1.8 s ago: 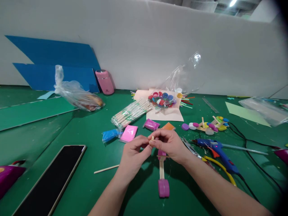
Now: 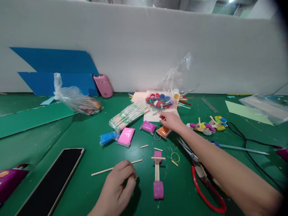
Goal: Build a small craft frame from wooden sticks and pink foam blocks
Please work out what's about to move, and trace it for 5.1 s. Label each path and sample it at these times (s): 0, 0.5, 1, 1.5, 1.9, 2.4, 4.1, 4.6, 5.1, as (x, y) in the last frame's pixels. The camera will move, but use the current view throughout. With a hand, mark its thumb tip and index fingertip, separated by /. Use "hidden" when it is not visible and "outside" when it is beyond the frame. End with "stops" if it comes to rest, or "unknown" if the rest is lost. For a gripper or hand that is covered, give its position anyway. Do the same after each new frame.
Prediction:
pale pink paper sheet: (157, 114) (157, 114) (157, 114) (157, 114) (159, 111) (160, 108) hidden hidden hidden
clear bag of colorful bottle caps: (162, 99) (162, 99) (162, 99) (162, 99) (161, 98) hidden (183, 105) stops
left hand: (133, 171)/(137, 183) (130, 163)/(132, 159) (144, 130)/(146, 132) unknown

